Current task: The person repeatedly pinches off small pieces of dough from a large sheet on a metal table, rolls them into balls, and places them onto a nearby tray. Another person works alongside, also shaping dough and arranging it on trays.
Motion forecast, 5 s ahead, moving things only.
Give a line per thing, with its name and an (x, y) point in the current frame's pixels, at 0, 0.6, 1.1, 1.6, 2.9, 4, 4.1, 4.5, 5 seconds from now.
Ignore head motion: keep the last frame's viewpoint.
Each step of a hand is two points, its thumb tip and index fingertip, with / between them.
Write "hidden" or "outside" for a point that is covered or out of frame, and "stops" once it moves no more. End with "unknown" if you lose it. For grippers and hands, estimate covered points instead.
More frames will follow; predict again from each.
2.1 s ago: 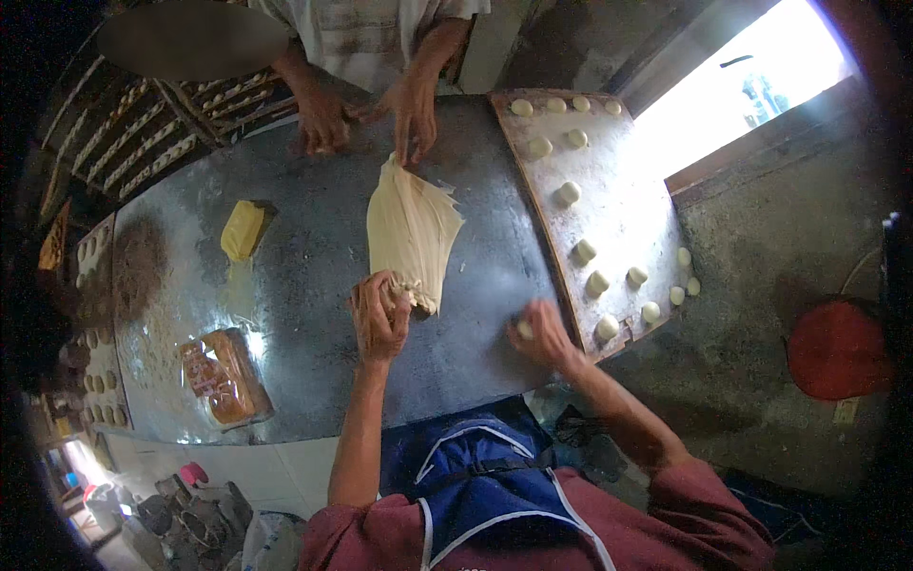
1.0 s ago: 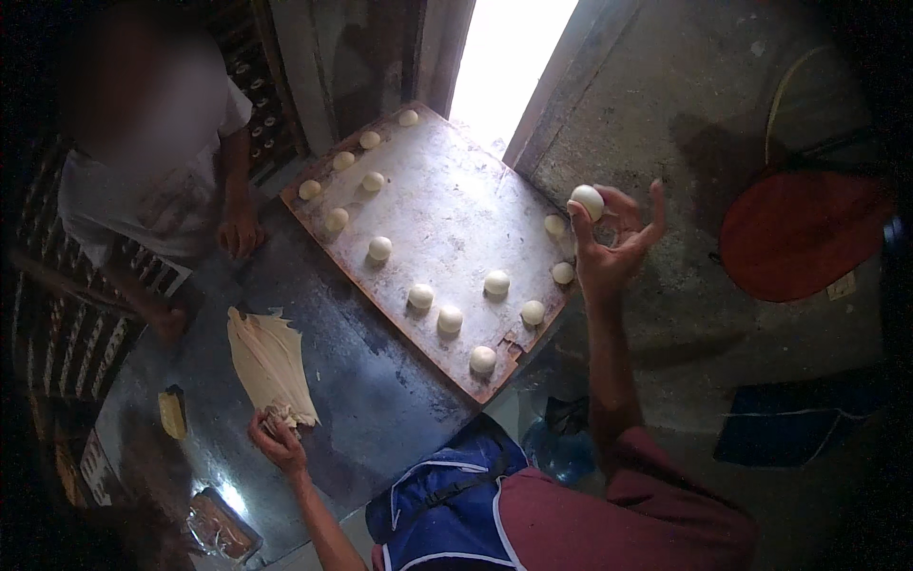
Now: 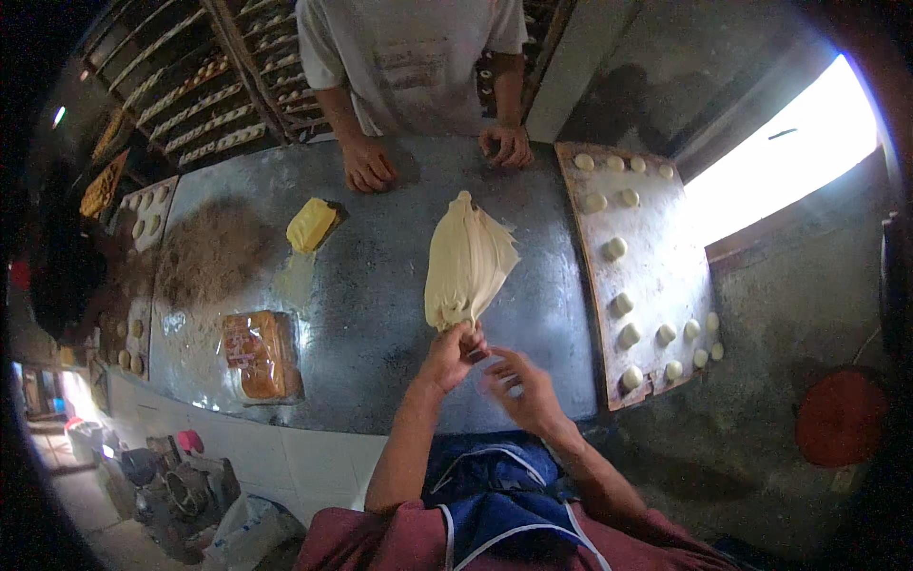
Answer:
small dough ball: hidden (502, 362) (423, 340) (537, 386) hidden (550, 372) hidden hidden hidden
small dough ball: hidden hidden hidden (405, 404) (396, 385) (400, 365) (403, 346) (405, 373) (378, 394)
left hand: (469, 322)/(483, 328) (483, 301)/(493, 305) (478, 373)/(469, 375) (408, 405)/(400, 389) (399, 379)/(393, 375) (407, 365)/(397, 359) (405, 346)/(393, 341) (399, 363)/(391, 358) (365, 402)/(371, 387)
right hand: (488, 371)/(490, 352) (504, 383)/(509, 385) (414, 338)/(420, 350) (522, 401)/(527, 382) (510, 374)/(519, 359) (522, 380)/(536, 362) (514, 357)/(527, 342) (520, 361)/(533, 353) (543, 389)/(552, 377)

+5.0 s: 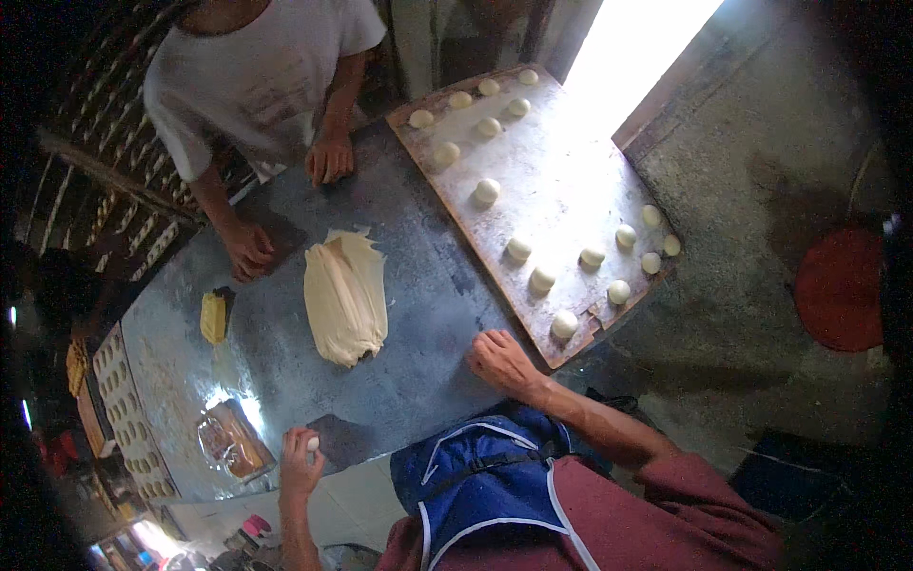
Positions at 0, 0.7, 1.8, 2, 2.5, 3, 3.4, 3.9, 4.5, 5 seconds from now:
large dough sheet: (345, 298) (345, 298) (341, 294) (347, 296) (346, 319) stops
small dough ball: hidden (582, 216) (564, 219) stops
small dough ball: (312, 444) (570, 169) (541, 174) stops
small dough ball: hidden hidden (373, 400) (382, 505) (306, 409) (350, 401) (387, 394) (434, 382) hidden hidden
small dough ball: hidden hidden hidden hidden (377, 461) (351, 442) (335, 431) (322, 420) (331, 430) (459, 298)
left hand: (321, 449)/(318, 435) (549, 200)/(554, 149) (373, 329)/(395, 334) (380, 334)/(393, 341) (405, 426)/(409, 419) (342, 378)/(318, 377) (354, 385)/(337, 384) (347, 407)/(331, 410) (339, 414)/(327, 414) (325, 437)/(329, 417)
right hand: (474, 370)/(476, 356) (568, 228)/(606, 189) (397, 392)/(409, 386) (407, 475)/(400, 462) (324, 398)/(324, 393) (415, 371)/(406, 344) (412, 370)/(418, 350) (433, 379)/(440, 361) (435, 361)/(441, 350) (477, 366)/(472, 349)

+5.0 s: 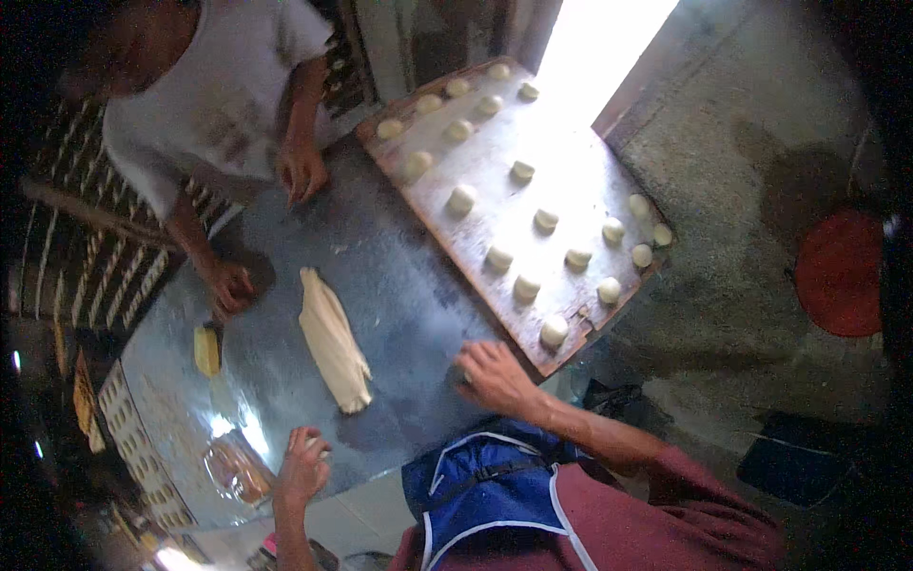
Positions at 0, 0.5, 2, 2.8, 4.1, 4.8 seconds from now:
small dough ball: hidden (610, 182) (590, 199) stops
small dough ball: (443, 314) (558, 153) stops
small dough ball: hidden hidden hidden (348, 450) (298, 428) (313, 454)
left hand: (326, 458)/(328, 439) (559, 166)/(562, 115) (381, 354)/(390, 363) (352, 458)/(347, 445) (314, 420)/(304, 423) (322, 443)/(310, 442)
right hand: (470, 378)/(463, 361) (599, 196)/(653, 163) (388, 454)/(401, 445) (375, 431)/(359, 416) (412, 371)/(418, 350) (438, 374)/(441, 361)

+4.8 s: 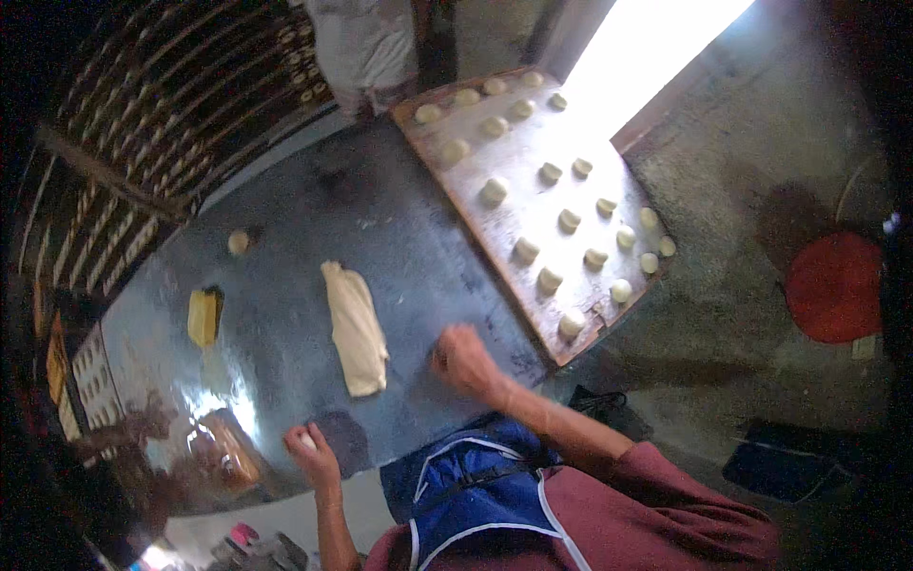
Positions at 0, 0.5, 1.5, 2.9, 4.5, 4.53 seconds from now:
small dough ball: hidden (498, 335) (620, 183) hidden hidden hidden
small dough ball: (308, 441) (502, 230) (602, 150) hidden hidden hidden
small dough ball: hidden hidden hidden (316, 405) (444, 383) (458, 381)
left hand: (317, 429)/(304, 428) (490, 255)/(512, 215) (371, 384)/(338, 376) (397, 424)/(397, 426) (328, 396)/(318, 399) (333, 401)/(322, 404)
right hand: (447, 361)/(451, 349) (495, 352)/(486, 323) (464, 373)/(458, 339) (315, 403)/(325, 397) (453, 385)/(456, 364) (451, 383)/(452, 363)

